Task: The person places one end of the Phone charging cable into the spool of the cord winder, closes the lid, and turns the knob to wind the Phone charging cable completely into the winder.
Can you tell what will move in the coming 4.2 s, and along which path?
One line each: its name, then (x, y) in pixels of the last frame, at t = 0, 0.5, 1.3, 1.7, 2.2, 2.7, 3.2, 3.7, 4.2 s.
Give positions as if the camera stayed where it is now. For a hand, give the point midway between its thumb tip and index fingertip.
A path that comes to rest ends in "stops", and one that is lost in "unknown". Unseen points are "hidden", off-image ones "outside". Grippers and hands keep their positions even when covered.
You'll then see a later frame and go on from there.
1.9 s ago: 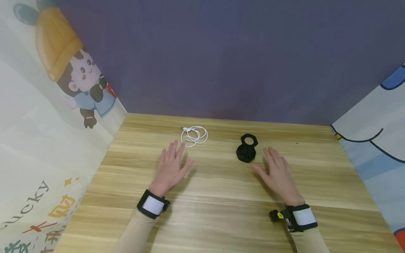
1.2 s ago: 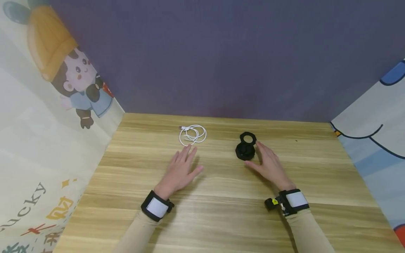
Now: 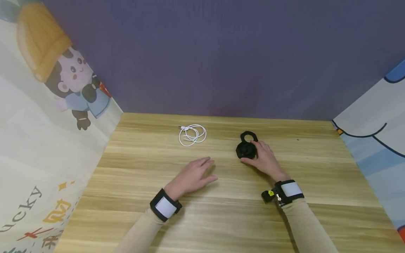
black cord winder with hinged lid: (246, 148) (244, 150) (234, 161) (230, 166) (228, 169) stops
left hand: (217, 170) (217, 168) (220, 167) (222, 168) (226, 172) stops
right hand: (249, 150) (246, 153) (236, 165) (231, 171) (228, 174) (228, 174) (230, 170) (231, 173) (230, 173)

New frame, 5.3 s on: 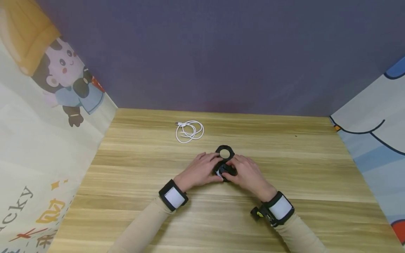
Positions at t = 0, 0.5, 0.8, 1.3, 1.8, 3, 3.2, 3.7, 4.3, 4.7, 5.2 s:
white phone charging cable: (189, 131) (189, 131) (189, 131) (189, 131) (189, 131) (189, 131) (189, 131) (192, 131) (198, 134) (201, 133) (207, 134)
right hand: (227, 171) (226, 171) (226, 171) (226, 172) (226, 172) (230, 168) (231, 168) (233, 168) (232, 155) (229, 145) (220, 137)

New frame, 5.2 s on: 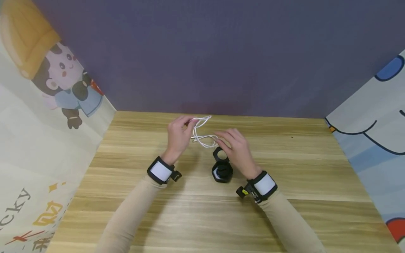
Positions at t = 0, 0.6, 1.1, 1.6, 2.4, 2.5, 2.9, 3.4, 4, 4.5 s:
white phone charging cable: (203, 134) (207, 137) (209, 136) (210, 131) (214, 122) (215, 121) (218, 119) (226, 119) (228, 119) (231, 119)
left hand: (199, 119) (206, 122) (209, 119) (210, 123) (207, 118) (207, 119) (204, 121) (198, 121) (189, 120) (180, 120)
right hand: (216, 137) (209, 130) (214, 126) (223, 119) (239, 114) (242, 114) (256, 112) (263, 112) (276, 114) (287, 114)

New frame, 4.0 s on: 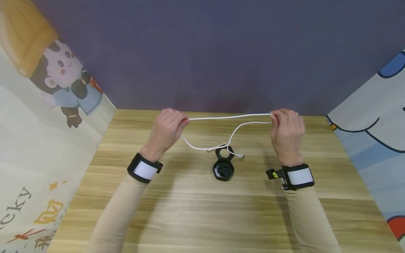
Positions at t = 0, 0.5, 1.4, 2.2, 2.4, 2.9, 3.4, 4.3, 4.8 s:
white phone charging cable: (229, 117) (232, 117) (240, 116) (246, 118) (247, 119) (247, 121) (246, 135) (241, 147) (240, 153)
left hand: (189, 119) (181, 119) (176, 119) (172, 119) (172, 119) (171, 119) (177, 121) (183, 127) (188, 130)
right hand: (278, 112) (289, 113) (317, 111) (329, 116) (330, 118) (328, 122) (311, 126) (293, 143) (279, 152)

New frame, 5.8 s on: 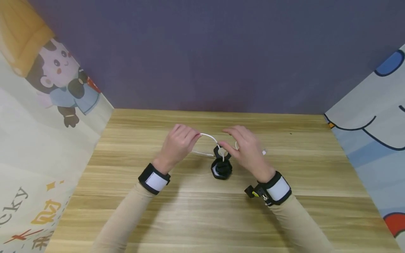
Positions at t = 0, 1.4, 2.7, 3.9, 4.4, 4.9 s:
white phone charging cable: (215, 141) (218, 137) (244, 140) (246, 141) (245, 141) (242, 143)
left hand: (201, 134) (209, 138) (202, 139) (202, 143) (211, 143) (219, 142)
right hand: (223, 137) (222, 136) (256, 131) (268, 135) (260, 135) (252, 138)

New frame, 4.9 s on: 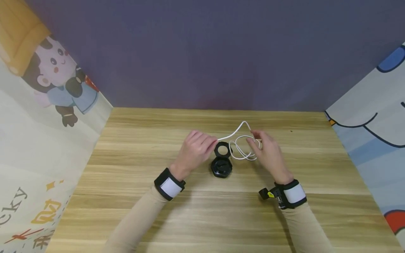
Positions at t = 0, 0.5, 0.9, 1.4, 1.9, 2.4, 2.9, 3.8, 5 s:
white phone charging cable: (242, 141) (237, 148) (236, 153) (239, 154) (242, 154) (242, 155) stops
left hand: (219, 141) (221, 142) (224, 147) (223, 157) (231, 160) (224, 164) (220, 166) stops
right hand: (253, 136) (246, 137) (229, 148) (227, 158) (236, 160) (234, 165) (231, 165) (229, 166) (227, 170)

